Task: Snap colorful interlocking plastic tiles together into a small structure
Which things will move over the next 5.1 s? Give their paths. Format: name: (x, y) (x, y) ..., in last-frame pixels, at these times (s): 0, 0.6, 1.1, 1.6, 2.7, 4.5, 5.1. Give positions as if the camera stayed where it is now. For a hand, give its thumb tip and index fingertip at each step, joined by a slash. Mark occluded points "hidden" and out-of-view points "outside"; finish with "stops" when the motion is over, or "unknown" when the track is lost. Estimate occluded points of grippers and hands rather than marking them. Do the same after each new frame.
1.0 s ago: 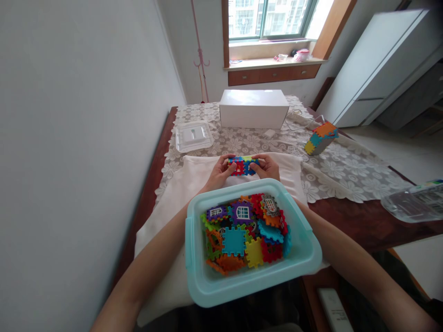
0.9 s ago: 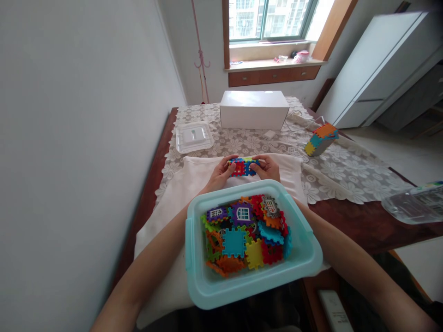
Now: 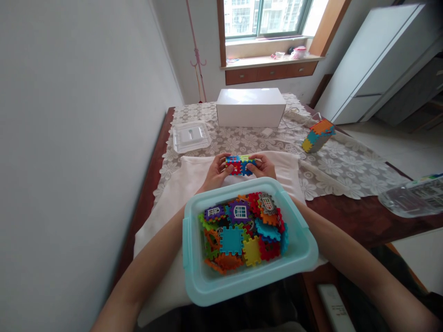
blue interlocking plastic tile: (247, 168) (248, 170) (250, 169) (249, 169) (254, 171) (256, 169) (252, 168)
lime green interlocking plastic tile: (245, 158) (246, 158) (244, 157) (251, 160) (253, 162) hidden (242, 179)
left hand: (235, 166)/(230, 156) (233, 163)/(227, 158) (226, 157)/(227, 159) (234, 164)/(234, 161) (227, 158)/(228, 162) (244, 175)/(240, 166) (237, 164)/(235, 159)
right hand: (246, 164)/(250, 159) (243, 166)/(245, 158) (248, 165)/(251, 151) (245, 165)/(256, 140) (248, 159)/(252, 162) (248, 175)/(247, 166) (249, 171)/(249, 162)

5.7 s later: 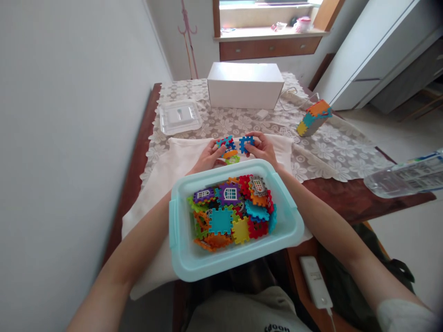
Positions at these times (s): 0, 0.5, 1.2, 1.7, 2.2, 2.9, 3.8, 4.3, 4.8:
blue interlocking plastic tile: (246, 144) (240, 150) (241, 147) (240, 149) (239, 150) (240, 151) (242, 151) (239, 154) (232, 150)
left hand: (228, 146)/(225, 144) (231, 153)/(226, 145) (231, 146)/(221, 142) (231, 146)/(221, 143) (231, 148)/(222, 142) (232, 149)/(222, 142) (233, 157)/(223, 142) (234, 156)/(226, 152) (225, 154)/(224, 152)
right hand: (241, 146)/(245, 138) (235, 153)/(239, 143) (236, 150)/(241, 142) (235, 150)/(240, 142) (234, 151)/(239, 143) (234, 151)/(239, 144) (232, 157)/(237, 151) (235, 159)/(235, 149) (240, 146)/(242, 145)

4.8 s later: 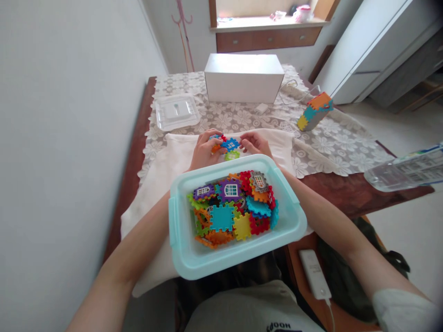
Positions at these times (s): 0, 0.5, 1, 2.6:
blue interlocking plastic tile: (231, 145) (227, 143) (228, 146) (234, 155)
lime green interlocking plastic tile: (232, 156) (232, 156) (240, 153) (237, 145)
right hand: (240, 141)/(241, 140) (245, 138)/(246, 142) (240, 160)/(242, 150) (233, 148)/(242, 141)

